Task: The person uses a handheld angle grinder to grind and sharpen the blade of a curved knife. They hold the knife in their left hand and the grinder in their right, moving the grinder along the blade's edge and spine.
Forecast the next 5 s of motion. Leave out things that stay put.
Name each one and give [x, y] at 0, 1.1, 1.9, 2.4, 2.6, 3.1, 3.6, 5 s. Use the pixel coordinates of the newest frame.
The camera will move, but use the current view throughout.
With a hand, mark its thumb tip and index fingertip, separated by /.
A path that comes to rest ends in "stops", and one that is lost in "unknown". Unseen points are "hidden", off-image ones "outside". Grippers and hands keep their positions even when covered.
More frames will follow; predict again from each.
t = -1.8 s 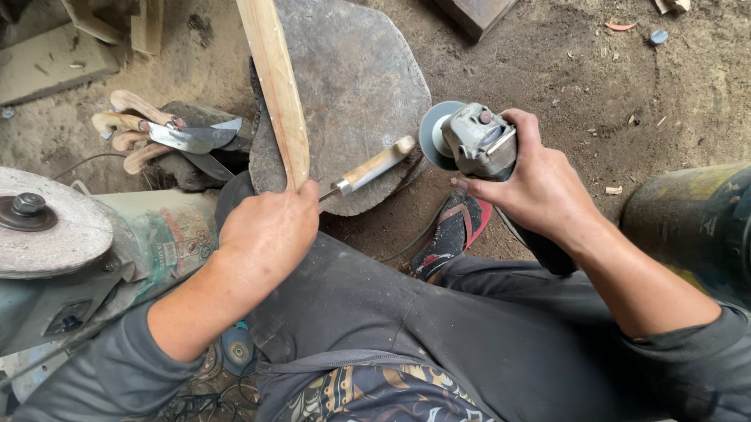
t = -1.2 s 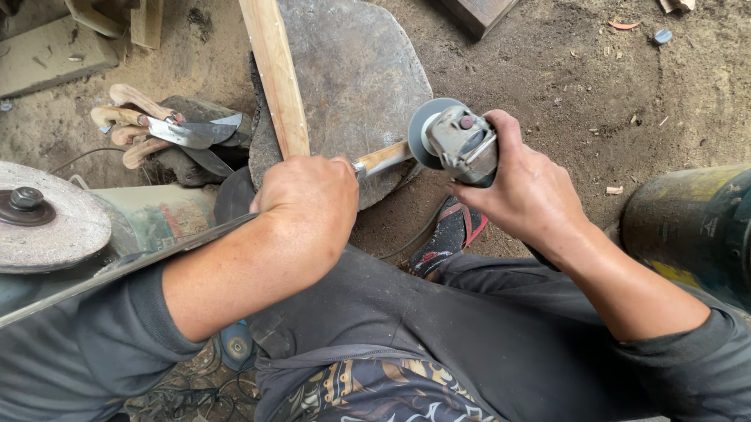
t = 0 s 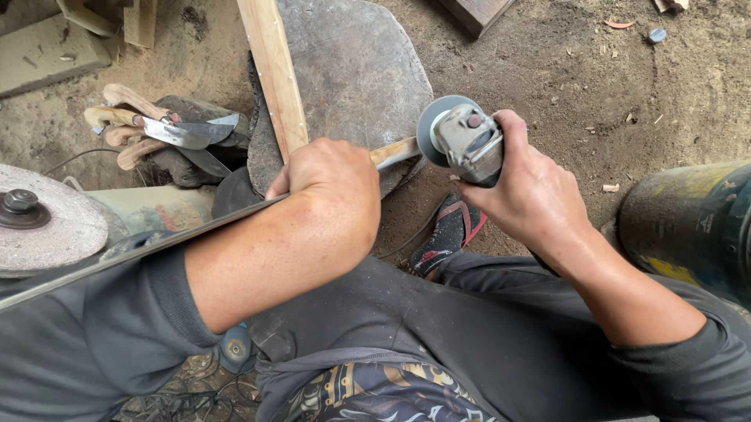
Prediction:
angle grinder: [475, 151] [468, 160] [454, 170] [485, 142] [472, 154] [483, 143] [484, 141] hidden
long knife with curved wooden handle: [276, 200] [338, 193] [337, 202] [338, 207] [338, 209] [339, 209] [340, 209] [365, 208]
left hand: [316, 228]/[321, 198] [309, 217]/[306, 214] [322, 222]/[312, 219] [325, 224]/[317, 222] [327, 225]/[317, 222] [328, 226]/[318, 223] [329, 226]/[319, 223] [370, 235]/[359, 227]
right hand: [463, 187]/[505, 110] [453, 198]/[495, 122] [446, 210]/[478, 130] [463, 178]/[507, 104] [451, 196]/[489, 117] [462, 179]/[503, 109] [463, 179]/[501, 108] unknown

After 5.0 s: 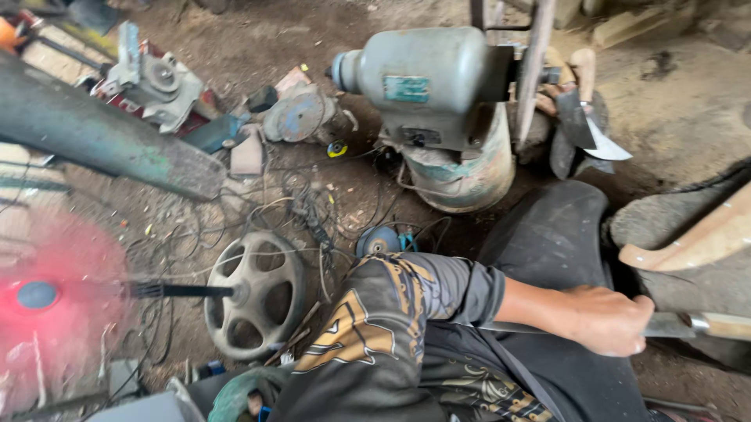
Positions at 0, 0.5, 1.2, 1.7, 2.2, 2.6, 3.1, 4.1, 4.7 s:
long knife with curved wooden handle: [667, 325] [643, 309] [604, 311] [619, 324] [622, 325] [623, 325] [634, 334] [645, 338] [623, 311]
left hand: [637, 339]/[624, 318] [629, 337]/[604, 316] [589, 320]/[572, 304] [606, 331]/[585, 314] [610, 333]/[589, 318] [613, 334]/[592, 316] [621, 345]/[600, 323] [633, 351]/[612, 328] [613, 319]/[599, 302]

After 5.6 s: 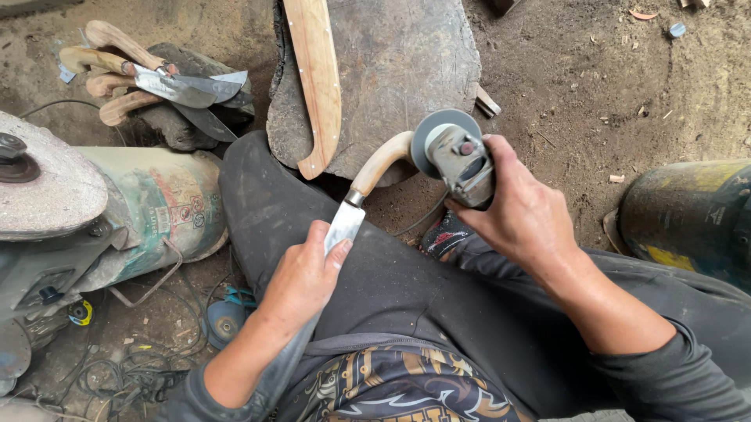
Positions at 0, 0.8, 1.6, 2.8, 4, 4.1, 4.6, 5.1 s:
angle grinder: [466, 171] [623, 107] [689, 99] [520, 142] [524, 146] [510, 154] [522, 135] [505, 155]
long knife with curved wooden handle: [345, 223] [250, 131] [300, 25] [357, 181] [355, 185] stops
left hand: [346, 241]/[330, 238] [258, 151]/[251, 154] [307, 61]/[318, 79] [352, 193]/[344, 188] [345, 200]/[341, 187] stops
right hand: [452, 204]/[491, 135] [556, 146]/[666, 83] [616, 129]/[736, 81] [501, 178]/[535, 106] [507, 185]/[537, 105] [504, 196]/[533, 115] [507, 166]/[532, 107] [499, 202]/[529, 117]

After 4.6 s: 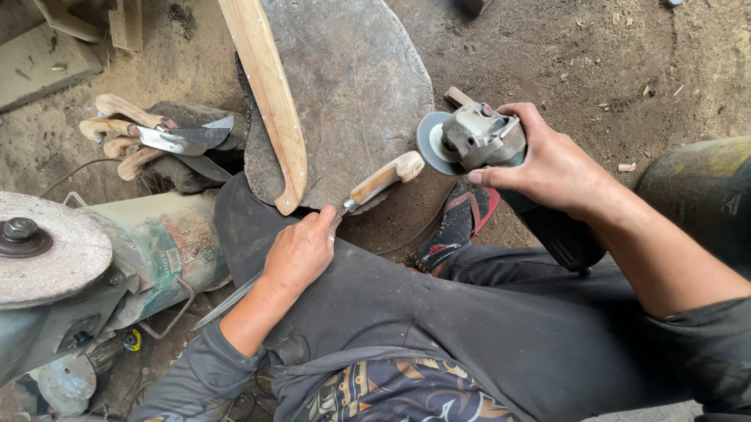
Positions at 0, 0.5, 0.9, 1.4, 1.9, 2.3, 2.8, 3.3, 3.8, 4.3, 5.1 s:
angle grinder: [489, 144] [462, 175] [478, 150] [554, 106] [527, 113] [521, 152] [524, 150] [523, 151] [526, 128] [499, 112] [481, 131]
long knife with curved wooden handle: [341, 211] [341, 212] [339, 211] [348, 155] [355, 133] [349, 131] [349, 131] [347, 133] [350, 137] [357, 134] [378, 178]
left hand: [332, 230]/[328, 216] [331, 231]/[326, 218] [328, 229]/[324, 219] [349, 169]/[332, 163] [354, 144]/[345, 137] [354, 140]/[343, 135] [344, 143]/[338, 133] [343, 145]/[337, 134] [344, 147]/[338, 137] [352, 147]/[329, 144] [378, 178]/[354, 185]
right hand: [473, 182]/[501, 110] [463, 223]/[481, 132] [462, 196]/[496, 111] [528, 121]/[566, 75] [501, 134]/[544, 84] [509, 124]/[516, 109] [513, 120]/[521, 97] [513, 116]/[513, 107] [508, 119]/[536, 85] [487, 151]/[533, 71] [473, 166]/[509, 89]

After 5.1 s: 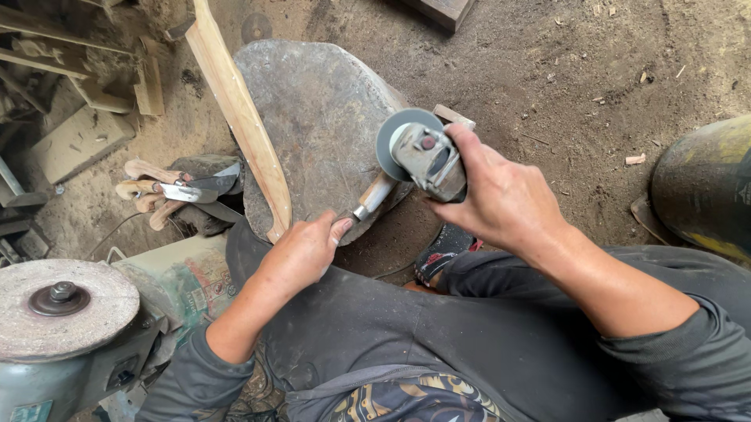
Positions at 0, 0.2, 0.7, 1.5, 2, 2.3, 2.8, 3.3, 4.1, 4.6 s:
angle grinder: [434, 165] [465, 135] [449, 141] [462, 135] [446, 134] [432, 160] [419, 185] [419, 188] [412, 189] [401, 205]
long knife with curved wooden handle: [352, 219] [351, 219] [352, 221] [347, 224] [337, 211] stops
left hand: [350, 220]/[331, 228] [348, 224]/[331, 230] [347, 221]/[332, 243] [344, 221]/[339, 242] [334, 212]/[330, 233] [336, 212]/[328, 235] [344, 222]/[331, 238] stops
right hand: [433, 200]/[454, 121] [441, 171]/[487, 99] [431, 181]/[472, 108] [435, 170]/[483, 101] [431, 175]/[465, 100] [425, 200]/[448, 121] [419, 222]/[434, 146] [417, 228]/[434, 151] [419, 225]/[433, 148] [412, 238]/[419, 162]

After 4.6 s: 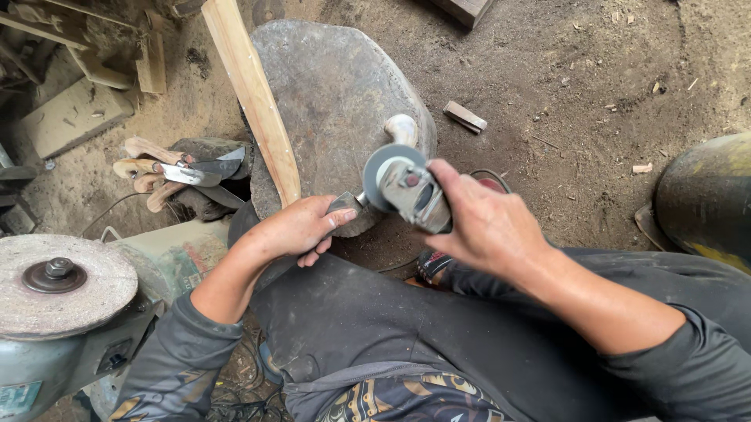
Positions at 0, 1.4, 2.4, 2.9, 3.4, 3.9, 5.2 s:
angle grinder: [418, 198] [481, 136] [478, 140] [459, 141] [442, 149] [481, 128] [508, 157]
long knife with curved wooden handle: [345, 205] [345, 208] [339, 202] [332, 187] [331, 188] [333, 195] [273, 272]
left hand: [352, 213]/[339, 227] [349, 216]/[336, 223] [339, 211]/[318, 210] [331, 198]/[306, 202] [332, 200]/[308, 199] [335, 205]/[314, 204] [288, 286]/[283, 249]
right hand: [426, 232]/[440, 156] [453, 166]/[502, 107] [451, 175]/[499, 109] [451, 179]/[488, 101] [435, 190]/[471, 111] [451, 163]/[502, 99] [479, 165]/[521, 106]

